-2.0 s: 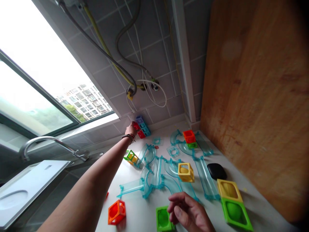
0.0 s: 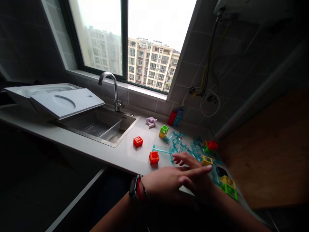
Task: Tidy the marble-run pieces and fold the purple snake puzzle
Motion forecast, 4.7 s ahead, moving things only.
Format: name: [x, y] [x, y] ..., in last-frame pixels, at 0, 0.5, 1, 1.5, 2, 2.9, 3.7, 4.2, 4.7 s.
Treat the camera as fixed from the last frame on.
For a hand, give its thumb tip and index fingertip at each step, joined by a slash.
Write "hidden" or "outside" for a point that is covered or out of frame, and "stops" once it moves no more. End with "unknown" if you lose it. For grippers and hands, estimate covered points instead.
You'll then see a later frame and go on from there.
orange cube block: [138, 142] [138, 142] [139, 134] [149, 135] [148, 134] [157, 145] stops
orange cube block: [154, 158] [154, 158] [153, 158] [154, 160] [159, 158] [172, 155] [170, 144] stops
left hand: [197, 210]/[209, 167] [149, 143]/[146, 131] [143, 135]/[140, 131] [147, 128]/[151, 132] [145, 129]/[149, 132] [160, 138]/[161, 142] [161, 141]/[160, 138] [162, 142]/[161, 139] [163, 144]/[160, 138]
right hand: [178, 181]/[172, 159] [162, 167]/[162, 165] [153, 164]/[150, 155] [154, 169]/[150, 157] [158, 162]/[161, 154] [173, 156]/[177, 152] [172, 145]/[173, 141] [171, 146]/[172, 142] [170, 147]/[169, 146]

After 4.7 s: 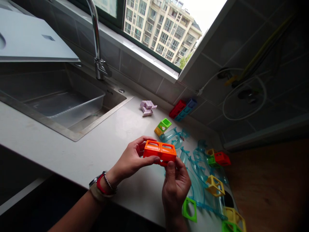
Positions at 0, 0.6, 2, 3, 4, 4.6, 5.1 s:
orange cube block: [152, 151] [153, 151] [150, 160] [154, 168] [153, 165] [153, 181] [170, 189]
orange cube block: [168, 154] [168, 154] [151, 144] [155, 151] [155, 149] [162, 162] [176, 172]
orange cube block: [222, 159] [222, 159] [222, 159] [219, 155] [240, 158] [206, 173] [209, 171]
left hand: [161, 159]/[157, 142] [160, 159]/[157, 141] [147, 141]/[154, 142] [155, 146]/[157, 148] [154, 144]/[158, 147] [163, 152]/[172, 155] [174, 162]/[176, 171]
right hand: [171, 162]/[169, 157] [171, 162]/[168, 157] [200, 218]/[189, 219] [214, 157]/[215, 152] [231, 157]/[239, 149] [216, 182]/[216, 165] [214, 177]/[211, 162]

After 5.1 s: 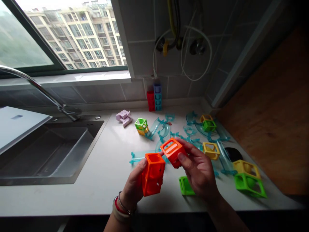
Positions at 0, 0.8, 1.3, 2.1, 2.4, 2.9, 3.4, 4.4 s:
orange cube block: [152, 184] [154, 180] [156, 184] [161, 185] [160, 185] [156, 199] [160, 210] outside
orange cube block: [154, 166] [163, 175] [164, 180] [166, 180] [166, 180] [159, 176] [162, 182] [167, 217]
orange cube block: [173, 152] [190, 162] [183, 169] [181, 168] [181, 168] [162, 157] [164, 164] [144, 216]
left hand: [146, 160]/[158, 164] [172, 185]/[166, 163] [177, 194]/[172, 172] [177, 186]/[172, 172] [177, 188]/[171, 171] [153, 159]/[170, 163] [151, 163]/[180, 169] [165, 201]/[176, 182]
right hand: [179, 155]/[176, 140] [187, 177]/[183, 160] [187, 187]/[182, 172] [185, 179]/[180, 165] [186, 179]/[181, 164] [197, 169]/[192, 160] [174, 191]/[175, 151] [183, 203]/[171, 167]

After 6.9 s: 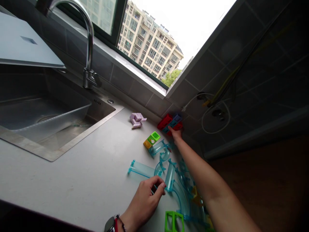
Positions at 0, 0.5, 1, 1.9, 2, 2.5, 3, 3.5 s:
left hand: [165, 183]/[166, 191] [166, 183]/[167, 192] [165, 184]/[167, 192] [166, 184]/[166, 191] [166, 185]/[166, 192] [169, 196]/[168, 197] [168, 202]/[167, 204] [173, 202]/[167, 206]

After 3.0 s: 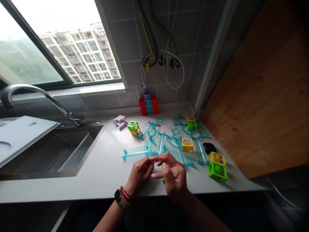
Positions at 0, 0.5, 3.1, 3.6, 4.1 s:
joined green and yellow cube pair: [134, 128] [134, 128] [138, 156] [137, 158] [166, 143]
right hand: [164, 164]/[148, 178] [180, 169]/[167, 194] [182, 181]/[190, 146] [180, 187]/[194, 149] [197, 155]/[209, 140]

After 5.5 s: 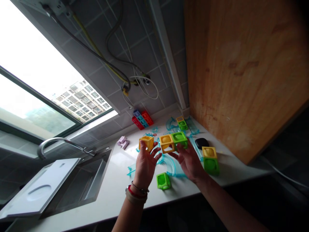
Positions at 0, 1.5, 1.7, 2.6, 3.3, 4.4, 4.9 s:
joined green and yellow cube pair: [174, 142] [163, 160] [161, 161] [164, 159] [166, 164] [167, 170] [163, 173]
yellow cube block: [146, 144] [140, 156] [139, 155] [141, 157] [145, 159] [145, 163] [142, 163]
left hand: [143, 141]/[152, 139] [137, 153]/[145, 145] [136, 153]/[145, 147] [141, 152]/[148, 146] [143, 153]/[150, 149] [145, 156]/[153, 152] [147, 164]/[154, 156]
right hand: [179, 145]/[179, 139] [166, 170]/[172, 152] [162, 171]/[168, 153] [167, 166]/[173, 150] [168, 177]/[170, 152] [163, 181]/[170, 158] [160, 180]/[163, 164]

